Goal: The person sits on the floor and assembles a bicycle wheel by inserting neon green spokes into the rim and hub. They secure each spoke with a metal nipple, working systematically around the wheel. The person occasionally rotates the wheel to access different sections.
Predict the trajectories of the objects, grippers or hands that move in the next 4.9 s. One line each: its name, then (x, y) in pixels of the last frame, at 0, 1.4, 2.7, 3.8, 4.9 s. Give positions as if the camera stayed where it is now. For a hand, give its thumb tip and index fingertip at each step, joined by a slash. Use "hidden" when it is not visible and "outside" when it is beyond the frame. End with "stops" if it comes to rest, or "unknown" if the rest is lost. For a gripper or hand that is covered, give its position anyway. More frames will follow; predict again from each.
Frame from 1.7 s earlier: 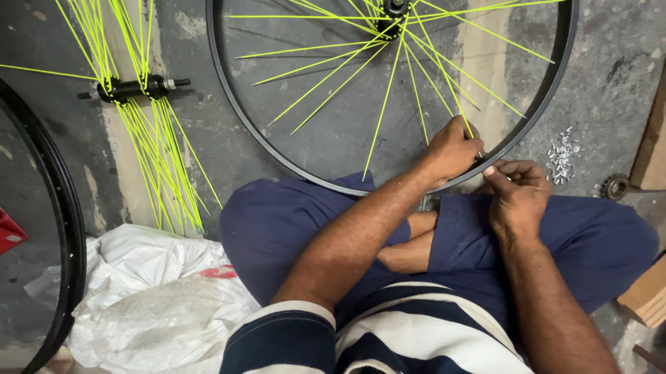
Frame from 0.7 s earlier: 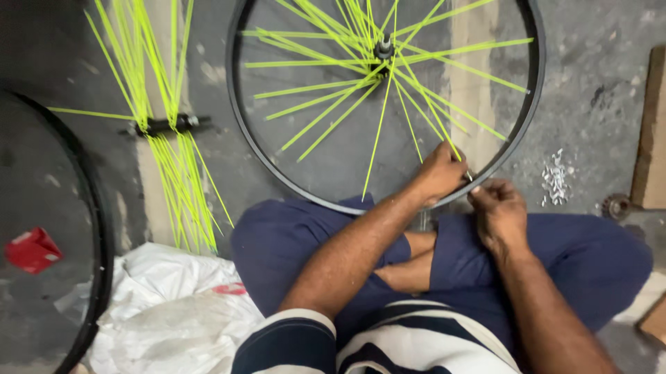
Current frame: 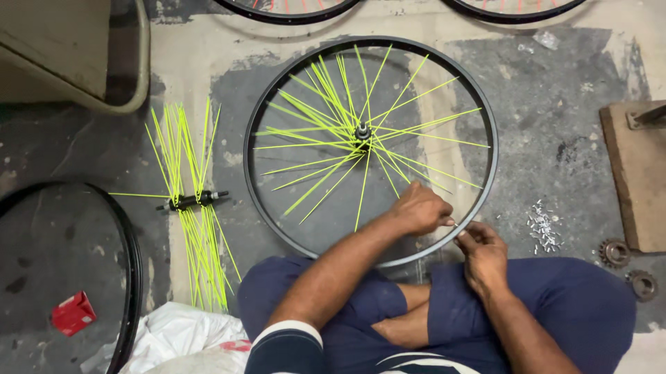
left hand: (453, 225)/(440, 218) (456, 215)/(450, 214) (452, 223)/(455, 212) (449, 216)/(445, 215) (270, 64)/(252, 57)
right hand: (461, 232)/(465, 225) (457, 226)/(462, 216) (457, 230)/(457, 221) (450, 226)/(448, 219) (440, 230)/(441, 232)

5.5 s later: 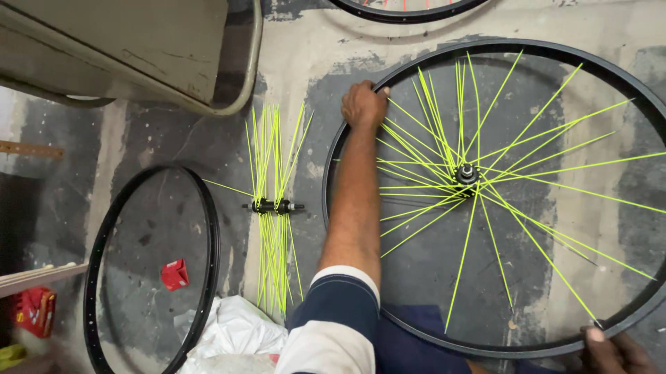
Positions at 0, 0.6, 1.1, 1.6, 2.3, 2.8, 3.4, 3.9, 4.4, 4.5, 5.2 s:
black bicycle wheel with neon green spokes: (481, 185) (482, 182) (477, 189) (471, 192) (463, 198) (458, 202) (459, 201) (459, 203) (462, 203) (462, 202) (471, 201)
left hand: (385, 92)/(372, 86) (375, 84)/(374, 81) (402, 72)/(407, 60) (412, 68)/(418, 53) (441, 61)/(450, 46) (484, 51)/(495, 47) (490, 47)/(499, 45) (532, 58)/(542, 58) (563, 65)/(577, 58) (576, 82)/(598, 74) (634, 110)/(634, 114)
right hand: (590, 331)/(586, 333) (589, 330)/(588, 336) (576, 322)/(582, 323) (565, 321)/(572, 321) (554, 325)/(563, 324) (550, 327)/(561, 326) (545, 331)/(557, 329) (536, 339)/(543, 337) (533, 341)/(545, 338) (530, 340)/(543, 336) (534, 333)/(551, 323)

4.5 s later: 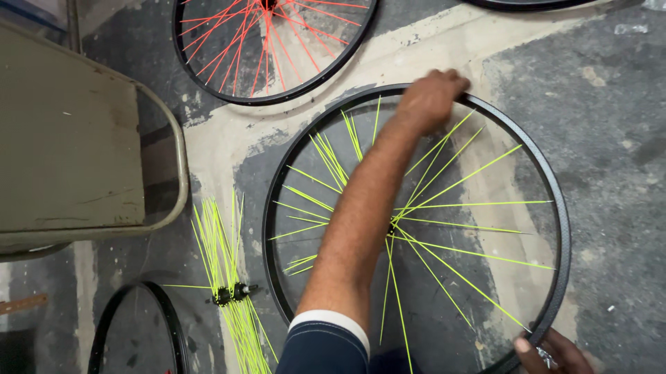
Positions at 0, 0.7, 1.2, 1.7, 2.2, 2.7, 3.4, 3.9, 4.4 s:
black bicycle wheel with neon green spokes: (404, 226) (402, 227) (397, 231) (397, 214) (396, 268) (392, 238) (392, 217) (385, 201) (382, 208)
left hand: (448, 100)/(464, 88) (497, 112)/(502, 114) (512, 135)/(520, 138) (524, 287)/(531, 278) (505, 348)/(503, 332) (523, 308)/(539, 285) (433, 289)/(416, 266) (450, 247)/(450, 221) (427, 263)/(429, 253)
right hand: (520, 344)/(535, 335) (505, 340)/(523, 324) (506, 340)/(521, 320) (536, 326)/(531, 308) (513, 351)/(511, 339) (510, 317)/(523, 296) (485, 315)/(490, 312) (479, 315)/(490, 310) (493, 306)/(504, 294)

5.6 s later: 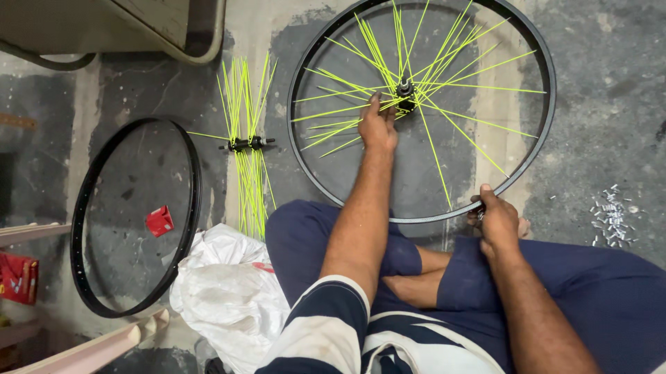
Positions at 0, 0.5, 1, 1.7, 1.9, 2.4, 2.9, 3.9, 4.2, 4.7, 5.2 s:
left hand: (373, 100)/(376, 92) (438, 175)/(441, 179) (460, 198)/(457, 202) (496, 188)/(499, 189) (500, 189)/(504, 192) (498, 188)/(502, 192) (497, 187)/(500, 194) (488, 182)/(490, 189) (486, 180)/(486, 189) (485, 177)/(485, 184) (489, 174)/(486, 186)
right hand: (485, 188)/(474, 200) (479, 193)/(479, 204) (491, 195)/(484, 205) (525, 207)/(533, 210) (520, 205)/(524, 206) (502, 204)/(512, 202) (499, 205)/(511, 202) (485, 196)/(491, 190) (484, 193)/(488, 188) (488, 193)/(496, 187) (486, 191)/(494, 185)

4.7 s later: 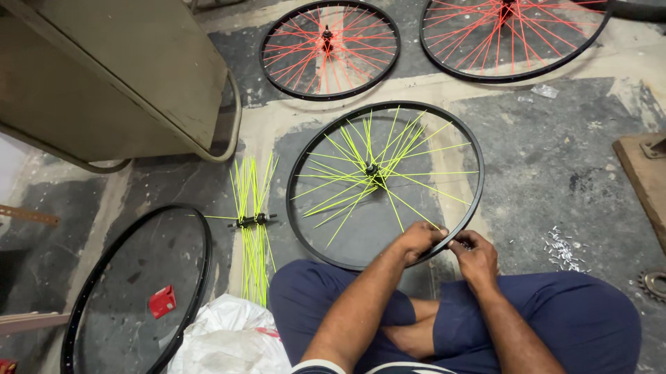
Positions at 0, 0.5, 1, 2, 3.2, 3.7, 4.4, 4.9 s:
left hand: (447, 231)/(449, 238) (449, 227)/(450, 239) (448, 229)/(445, 241) (442, 229)/(444, 223) (417, 214)/(399, 201) (417, 240)/(416, 239) (440, 229)/(439, 227) (438, 226)/(436, 226)

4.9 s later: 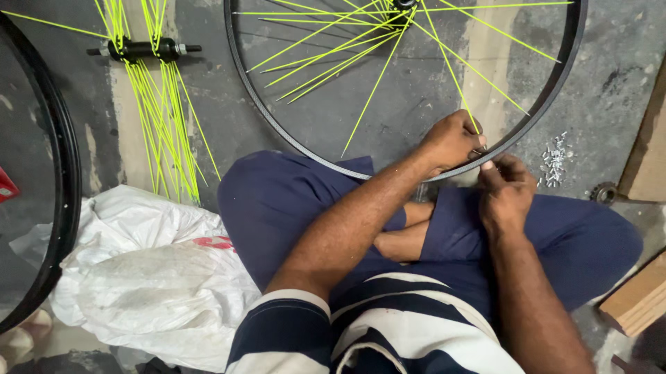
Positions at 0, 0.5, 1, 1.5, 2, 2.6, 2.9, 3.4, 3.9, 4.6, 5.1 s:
black bicycle wheel with neon green spokes: (402, 5) (402, 11) (404, 14) (406, 9) (403, 14) (417, 8) (417, 9) (415, 16) stops
left hand: (482, 138)/(477, 134) (484, 143)/(476, 137) (485, 143)/(478, 139) (489, 149)/(472, 130) (483, 148)/(465, 129) (491, 149)/(489, 128) (480, 156)/(483, 147) (494, 149)/(484, 147) (488, 153)/(482, 147) (490, 150)/(480, 146) (515, 119)/(521, 102)
right hand: (486, 162)/(492, 158) (486, 163)/(491, 160) (487, 163)/(496, 160) (484, 163)/(493, 156) (480, 163)/(490, 157) (490, 157)/(499, 150) (490, 160)/(494, 148) (495, 158)/(499, 146) (492, 159)/(496, 147) (493, 158)/(495, 144) (482, 154)/(482, 141)

